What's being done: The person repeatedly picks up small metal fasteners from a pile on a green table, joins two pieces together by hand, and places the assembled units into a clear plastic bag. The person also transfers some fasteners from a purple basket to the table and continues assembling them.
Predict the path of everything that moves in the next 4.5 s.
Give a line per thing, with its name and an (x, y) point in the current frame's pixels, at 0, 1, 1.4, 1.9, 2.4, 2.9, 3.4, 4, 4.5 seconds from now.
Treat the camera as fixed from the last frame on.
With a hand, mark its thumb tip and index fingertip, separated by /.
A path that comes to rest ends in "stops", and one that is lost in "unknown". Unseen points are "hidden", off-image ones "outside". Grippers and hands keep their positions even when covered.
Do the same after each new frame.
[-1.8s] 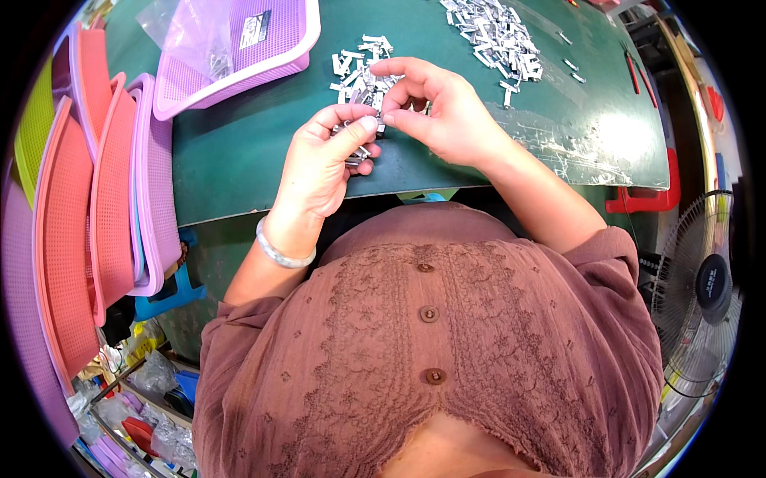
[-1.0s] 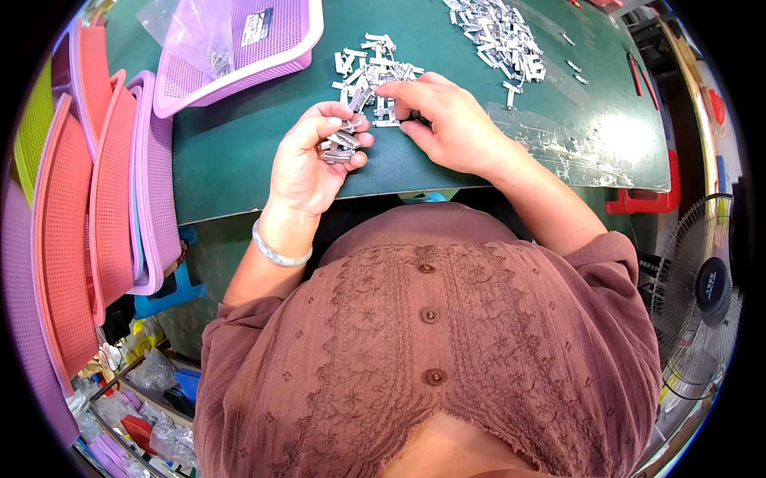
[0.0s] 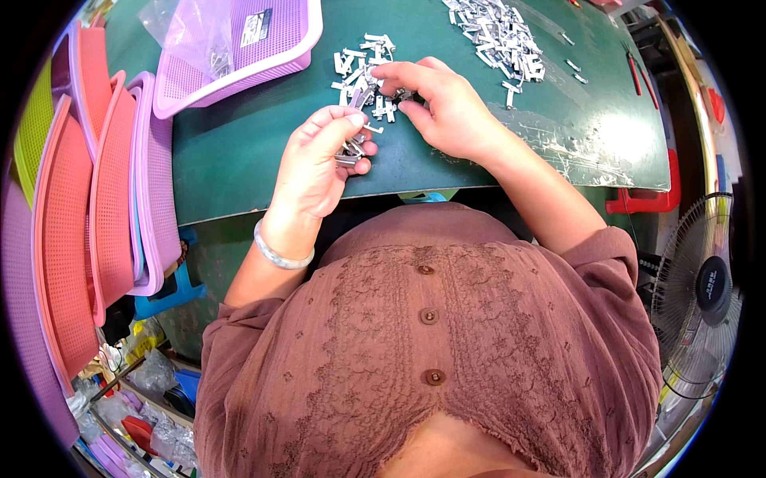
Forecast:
handful of metal fasteners: (351, 151) (350, 153) (351, 153) (371, 147) (372, 130) (377, 132) (382, 132) (338, 107) outside
small silver fastener: hidden (404, 124) (404, 125) (400, 113) (395, 113) (390, 98) (398, 98) hidden hidden
left hand: (353, 117)/(361, 118) (358, 120)/(363, 115) (361, 122)/(365, 115) (396, 128)/(390, 120) (401, 121)/(397, 112) (378, 96)/(385, 95) (385, 98)/(391, 91) (321, 69)/(347, 73) unknown
right hand: (408, 102)/(378, 73) (413, 108)/(376, 91) (408, 108)/(375, 85) (413, 100)/(397, 60) (409, 102)/(400, 56) (402, 102)/(396, 59) (412, 101)/(408, 52) (442, 113)/(440, 75) (443, 125)/(438, 97)

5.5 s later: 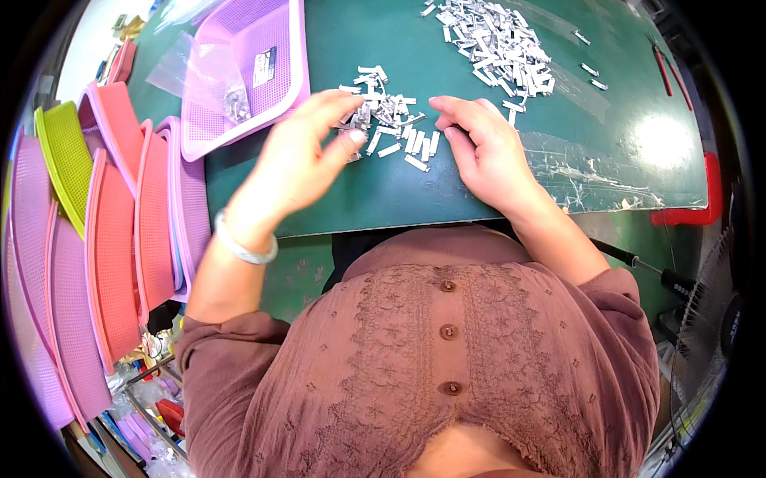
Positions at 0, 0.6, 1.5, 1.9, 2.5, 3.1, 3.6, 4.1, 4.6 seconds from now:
left hand: (352, 134)/(359, 101) (429, 131)/(417, 75) (406, 115)/(410, 103) (403, 106)/(410, 96) (392, 101)/(407, 95) (393, 102)/(407, 98) (395, 105)/(408, 108) (389, 101)/(406, 104) (389, 97)/(404, 101)
right hand: (455, 129)/(437, 102) (442, 119)/(424, 83) (432, 107)/(398, 55) (426, 102)/(406, 40) (426, 100)/(415, 40) (428, 101)/(413, 41) (425, 100)/(406, 44) (423, 96)/(417, 49) (421, 97)/(418, 46)

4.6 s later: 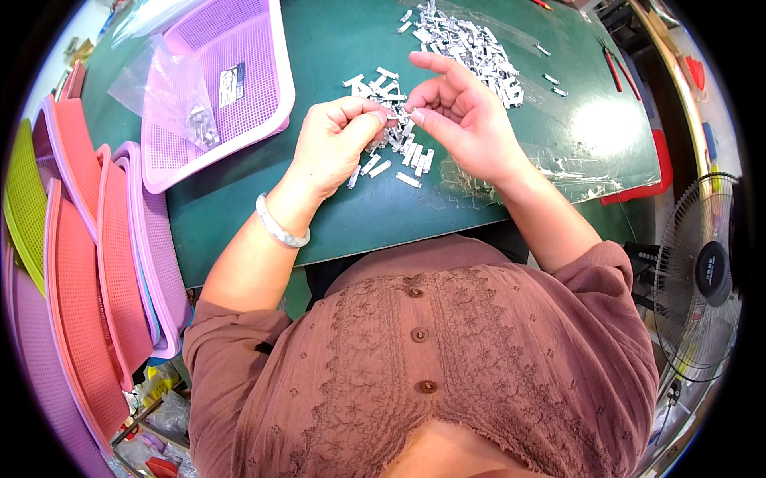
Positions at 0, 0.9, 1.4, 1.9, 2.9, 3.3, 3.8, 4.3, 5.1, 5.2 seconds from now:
left hand: (381, 114)/(394, 118) (383, 118)/(395, 115) (383, 119)/(396, 116) (392, 122)/(394, 110) (391, 121)/(396, 108) (390, 120)/(395, 108) (390, 119)/(400, 105) stops
right hand: (416, 114)/(413, 62) (422, 119)/(412, 64) (424, 119)/(414, 65) (429, 121)/(419, 63) (433, 115)/(421, 77) (426, 122)/(418, 77) (427, 122)/(413, 85) (421, 130)/(406, 93) (414, 127)/(408, 90) (413, 128)/(407, 88)

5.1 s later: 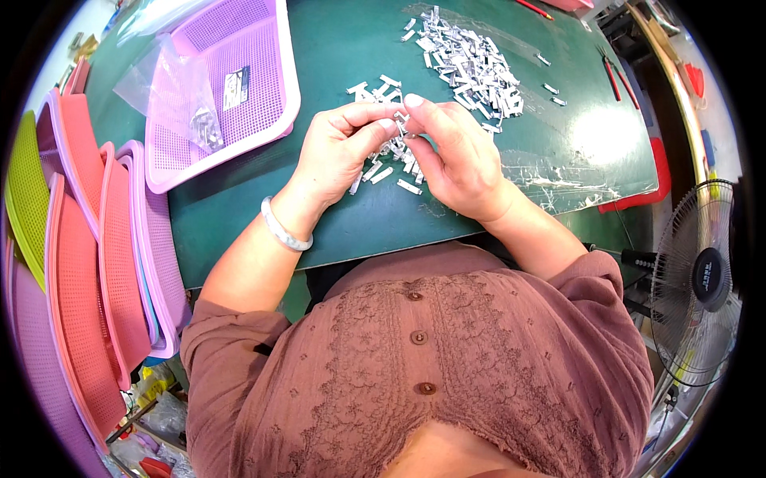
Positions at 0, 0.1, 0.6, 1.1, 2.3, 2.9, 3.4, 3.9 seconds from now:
small silver fastener: (402, 125) (401, 125) (399, 131) (398, 131) (450, 107) (520, 105) (570, 109) (570, 109)
left hand: (389, 126)/(402, 112) (391, 126)/(404, 111) (390, 123)/(404, 112) (393, 124)/(405, 102) (381, 122)/(394, 105) (365, 105)/(374, 91) (374, 109)/(382, 98) (385, 113)/(394, 108)
right hand: (416, 135)/(412, 99) (415, 136)/(411, 97) (406, 150)/(407, 97) (399, 152)/(423, 76) (445, 125)/(465, 66) (565, 103)/(580, 82) (419, 110)/(391, 81) (409, 101)/(391, 63)

